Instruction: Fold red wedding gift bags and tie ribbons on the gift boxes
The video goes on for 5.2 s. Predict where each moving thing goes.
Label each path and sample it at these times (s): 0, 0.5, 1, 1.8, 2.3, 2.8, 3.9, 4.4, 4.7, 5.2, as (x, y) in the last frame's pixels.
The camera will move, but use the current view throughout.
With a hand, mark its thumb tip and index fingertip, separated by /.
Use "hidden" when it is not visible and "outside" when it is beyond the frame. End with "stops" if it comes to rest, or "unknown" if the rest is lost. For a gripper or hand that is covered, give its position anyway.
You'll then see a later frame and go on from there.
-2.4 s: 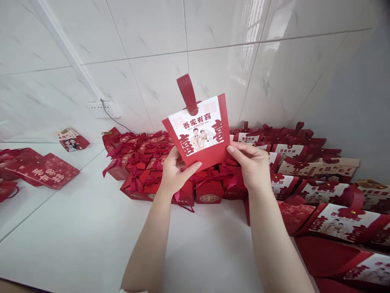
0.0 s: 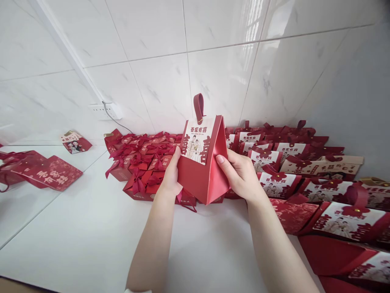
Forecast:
red wedding gift bag with couple picture and loop handle: (202, 158) (200, 148) (196, 147) (202, 141) (211, 137) (215, 134) (206, 155) (214, 162) stops
right hand: (218, 157)/(217, 169) (214, 158)/(214, 159) (213, 163)/(208, 167) (220, 147)/(212, 135) (223, 149)/(219, 132) (227, 143)/(220, 136) (225, 144)/(215, 144) (231, 141)/(220, 146) (231, 142)/(220, 143) (233, 141)/(224, 143)

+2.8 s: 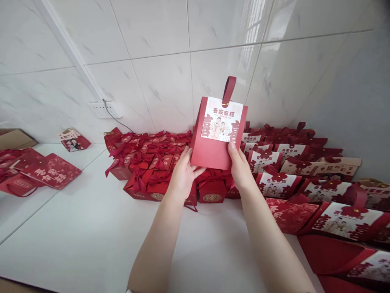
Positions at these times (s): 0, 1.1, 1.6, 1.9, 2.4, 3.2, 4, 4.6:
red wedding gift bag with couple picture and loop handle: (218, 133) (209, 154) (217, 161) (216, 161) (218, 162) (227, 155) (218, 154) (202, 143)
left hand: (190, 146)/(198, 143) (189, 147)/(198, 148) (198, 150)/(197, 163) (196, 150)/(195, 164) (199, 151)/(206, 152) (193, 156)/(201, 152) (214, 171)/(203, 140) (195, 149)/(185, 139)
right hand: (230, 143)/(223, 136) (228, 143)/(217, 143) (234, 140)/(223, 145) (234, 141)/(223, 143) (236, 141)/(226, 142) (257, 136)/(240, 139) (241, 139)/(233, 138) (212, 156)/(227, 166)

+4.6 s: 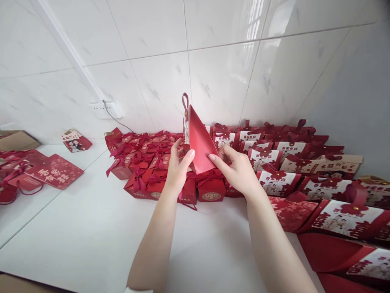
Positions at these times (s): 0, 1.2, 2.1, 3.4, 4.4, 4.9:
red wedding gift bag with couple picture and loop handle: (199, 142) (205, 154) (207, 153) (216, 161) (193, 163) (198, 161)
left hand: (192, 148)/(183, 139) (191, 150)/(195, 159) (191, 150)/(189, 142) (197, 153)/(200, 146) (160, 148)/(172, 159) (178, 168)/(182, 160)
right hand: (209, 156)/(225, 165) (221, 147)/(224, 157) (226, 147)/(230, 155) (237, 140)/(233, 147) (216, 152)/(218, 158) (209, 158)/(211, 162)

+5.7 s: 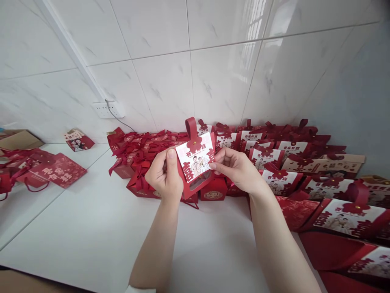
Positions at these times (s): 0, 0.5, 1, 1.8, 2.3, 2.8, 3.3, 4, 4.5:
red wedding gift bag with couple picture and loop handle: (196, 163) (210, 177) (212, 184) (208, 188) (208, 187) (207, 187) (212, 190) (205, 180) (218, 179)
left hand: (171, 151)/(179, 150) (184, 145)/(190, 154) (191, 147)/(195, 159) (193, 150)/(198, 160) (191, 147)/(196, 155) (196, 149)/(200, 156) (201, 154)/(206, 155) (183, 143)/(189, 149) (195, 148)/(197, 147)
right hand: (209, 165)/(215, 164) (236, 144)/(225, 140) (233, 148)/(223, 151) (221, 157)/(214, 160) (225, 153)/(213, 150) (231, 151)/(230, 136) (218, 161)/(205, 155) (225, 149)/(225, 162) (235, 144)/(232, 154)

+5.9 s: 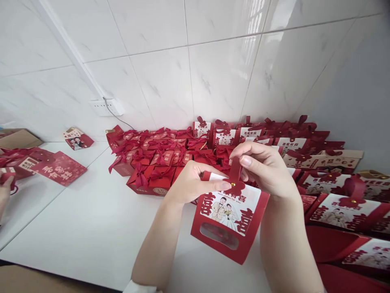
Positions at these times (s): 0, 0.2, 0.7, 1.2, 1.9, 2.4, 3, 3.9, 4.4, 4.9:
red wedding gift bag with couple picture and loop handle: (228, 214) (227, 215) (224, 211) (221, 200) (214, 190) (218, 191) (215, 193) (219, 180) (212, 191) (209, 195)
left hand: (232, 187)/(231, 181) (227, 186)/(229, 177) (225, 180)/(223, 177) (225, 174)/(220, 177) (215, 163)/(209, 173) (217, 173)/(209, 171) (209, 161)/(206, 177) (201, 157)/(206, 154) (194, 153)/(186, 173) (194, 157)/(188, 179)
right hand: (238, 158)/(233, 160) (242, 155)/(235, 156) (237, 146)/(227, 150) (222, 162)/(233, 174) (214, 170)/(219, 172) (215, 173)/(219, 171) (219, 173)/(221, 170) (230, 152)/(235, 157) (217, 162)/(218, 135) (211, 168)/(204, 157)

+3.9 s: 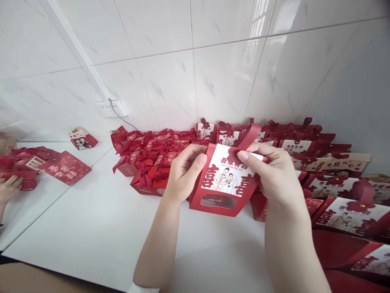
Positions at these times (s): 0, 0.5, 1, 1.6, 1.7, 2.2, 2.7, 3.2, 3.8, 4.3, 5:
red wedding gift bag with couple picture and loop handle: (225, 180) (218, 191) (216, 195) (218, 188) (219, 189) (223, 184) (217, 176) (227, 169) (248, 172) (206, 139) (228, 151)
left hand: (207, 157)/(212, 154) (200, 153)/(192, 173) (200, 157)/(193, 179) (191, 145)/(185, 168) (191, 145)/(186, 168) (196, 146)/(204, 158) (193, 150)/(196, 154) (185, 155)/(210, 148) (242, 215)/(227, 141) (216, 163)/(188, 129) (217, 174)/(221, 140)
right hand: (236, 152)/(241, 158) (223, 162)/(224, 136) (218, 168)/(210, 157) (239, 149)/(241, 167) (241, 146)/(247, 169) (248, 144)/(251, 166) (247, 142)/(246, 149) (248, 139)/(245, 148) (246, 139)/(231, 143) (227, 146)/(219, 152) (252, 136)/(251, 151)

